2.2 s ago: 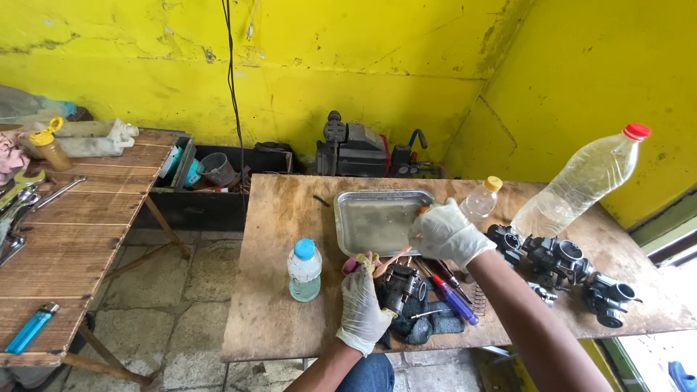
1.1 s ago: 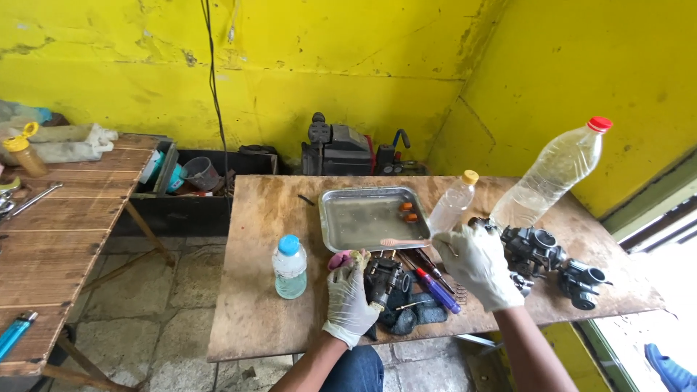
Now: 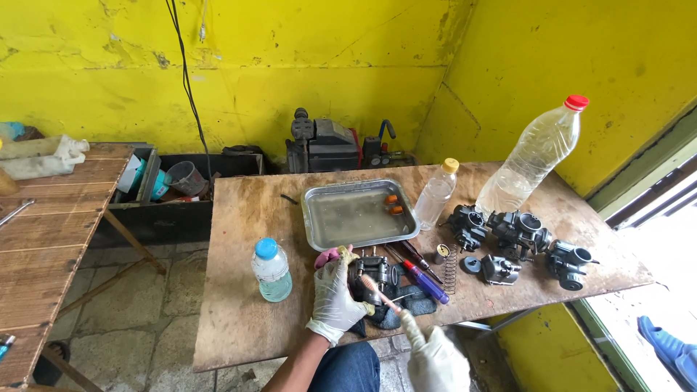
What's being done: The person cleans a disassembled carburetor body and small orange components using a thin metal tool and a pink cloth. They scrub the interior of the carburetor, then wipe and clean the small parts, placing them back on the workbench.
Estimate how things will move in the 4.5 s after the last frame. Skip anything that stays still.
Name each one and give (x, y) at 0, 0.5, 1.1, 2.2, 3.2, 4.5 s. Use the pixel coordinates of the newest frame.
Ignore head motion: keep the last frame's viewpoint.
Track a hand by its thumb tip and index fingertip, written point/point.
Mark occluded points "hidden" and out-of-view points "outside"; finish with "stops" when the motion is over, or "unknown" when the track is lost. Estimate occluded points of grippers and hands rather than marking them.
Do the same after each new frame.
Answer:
black carburetor body: (374, 280) (373, 283) (366, 273) (372, 259) (371, 258) (379, 264)
pink toothbrush: (387, 301) (381, 310) (407, 296) (386, 293) (400, 296) (403, 298)
left hand: (372, 305)/(349, 247) (380, 302)/(355, 259) (382, 288)/(358, 265) (368, 248)/(355, 286) (367, 250)/(354, 281) (392, 278)/(361, 276)
right hand: (423, 346)/(409, 308) (394, 320)/(418, 334) (430, 332)/(424, 309) (402, 349)/(398, 314) (426, 331)/(417, 310) (419, 325)/(417, 303)

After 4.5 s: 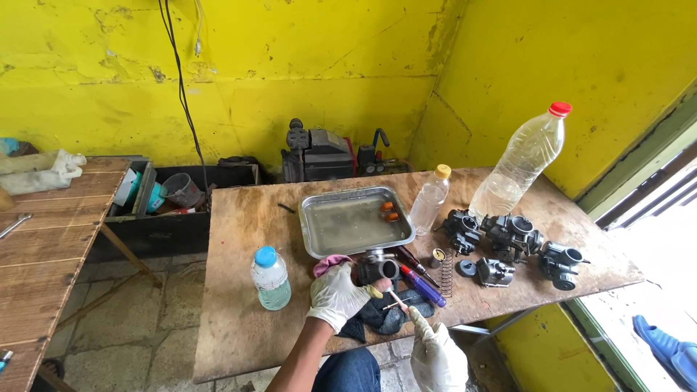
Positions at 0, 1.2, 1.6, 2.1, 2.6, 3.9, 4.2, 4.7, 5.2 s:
pink toothbrush: (401, 303) (400, 302) (400, 302) (414, 261) (378, 234) (401, 288) (397, 295) (397, 291) (405, 285)
left hand: (389, 283)/(359, 282) (372, 299)/(370, 249) (376, 301)/(355, 243) (374, 297)/(349, 245) (374, 296)/(349, 249) (379, 281)/(351, 264) (378, 286)/(350, 262) stops
right hand: (417, 329)/(414, 307) (418, 330)/(413, 306) (419, 331)/(414, 308) (433, 290)/(427, 267) (400, 250)/(384, 238) (432, 321)/(416, 292) (412, 321)/(406, 302) (426, 318)/(413, 297) (424, 302)/(438, 316)

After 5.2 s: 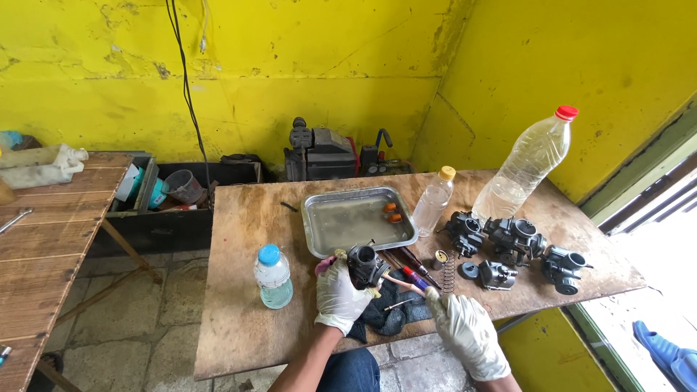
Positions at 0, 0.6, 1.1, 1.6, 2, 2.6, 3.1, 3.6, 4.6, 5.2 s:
pink toothbrush: (408, 285) (398, 288) (394, 288) (395, 290) (408, 296) (400, 283) (404, 280) (405, 293) (409, 288) (417, 307)
right hand: (427, 303)/(441, 317) (431, 307)/(411, 283) (409, 309)/(401, 287) (419, 307)/(405, 287) (413, 304)/(409, 290) (425, 295)/(405, 279) (419, 292)/(427, 282) (412, 301)/(399, 307) (424, 303)/(424, 280) (431, 328)/(429, 309)

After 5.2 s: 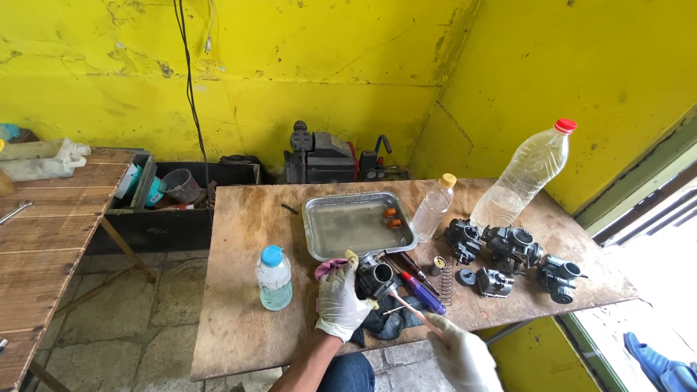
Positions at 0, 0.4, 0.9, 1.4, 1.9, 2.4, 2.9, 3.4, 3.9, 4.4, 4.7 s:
pink toothbrush: (415, 313) (429, 309) (408, 297) (417, 298) (419, 300) (416, 300) (434, 301) (412, 309) (397, 300) (406, 306) (397, 302)
left hand: (374, 304)/(354, 255) (370, 305)/(361, 255) (367, 304)/(366, 263) (368, 304)/(367, 264) (367, 304)/(369, 265) (367, 304)/(372, 266) (373, 301)/(362, 261) (375, 296)/(351, 257) stops
right hand: (429, 334)/(427, 315) (455, 345)/(453, 321) (414, 294)/(429, 325) (415, 305)/(414, 314) (436, 310)/(428, 328) (436, 314)/(425, 295) (460, 329)/(456, 305) (429, 336)/(427, 315) (402, 311)/(398, 295) (419, 324)/(412, 316) (401, 312)/(394, 297)

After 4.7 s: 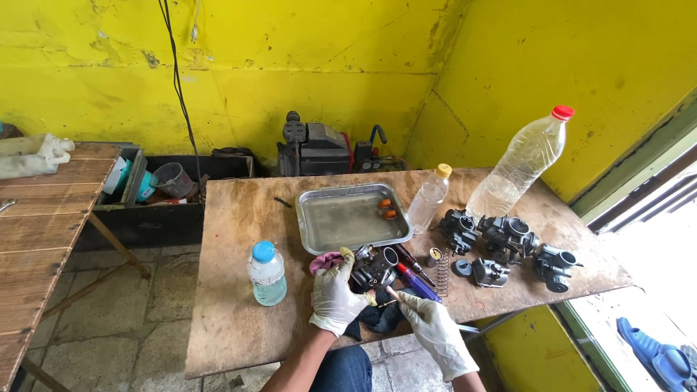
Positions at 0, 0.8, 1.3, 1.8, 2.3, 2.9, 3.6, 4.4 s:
pink toothbrush: (394, 294) (423, 308) (390, 283) (388, 276) (398, 287) (419, 244) (390, 226) (418, 275)
right hand: (398, 304)/(391, 289) (452, 331)/(447, 315) (420, 301)/(410, 285) (412, 281)/(437, 293) (434, 291)/(432, 294) (447, 260)/(442, 253) (412, 240)/(401, 233) (436, 278)/(420, 272)

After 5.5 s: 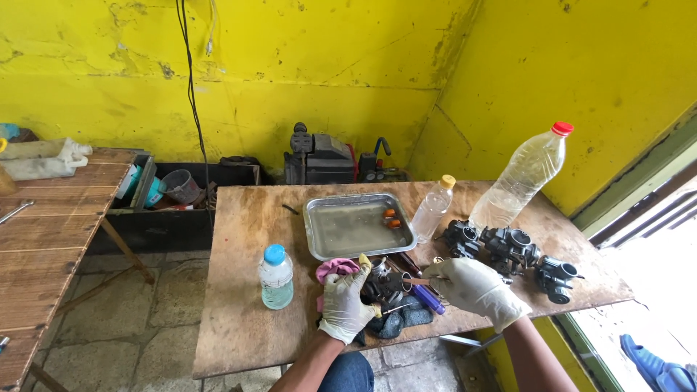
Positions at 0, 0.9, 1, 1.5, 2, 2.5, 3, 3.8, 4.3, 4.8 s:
pink toothbrush: (419, 281) (417, 290) (421, 278) (415, 291) (437, 285) (408, 305) (399, 300) (406, 289) (397, 300) (409, 304)
left hand: (379, 312)/(367, 257) (378, 311)/(370, 258) (378, 310)/(370, 257) (380, 311)/(368, 255) (382, 301)/(359, 253) stops
right hand: (439, 277)/(421, 284) (426, 288)/(422, 285) (423, 285)/(443, 293) (426, 290)/(435, 296) (459, 299)/(457, 295) (418, 319)/(417, 313) (405, 310)/(403, 307) (414, 300)/(410, 287) (402, 309)/(402, 297) (404, 311)/(401, 301)

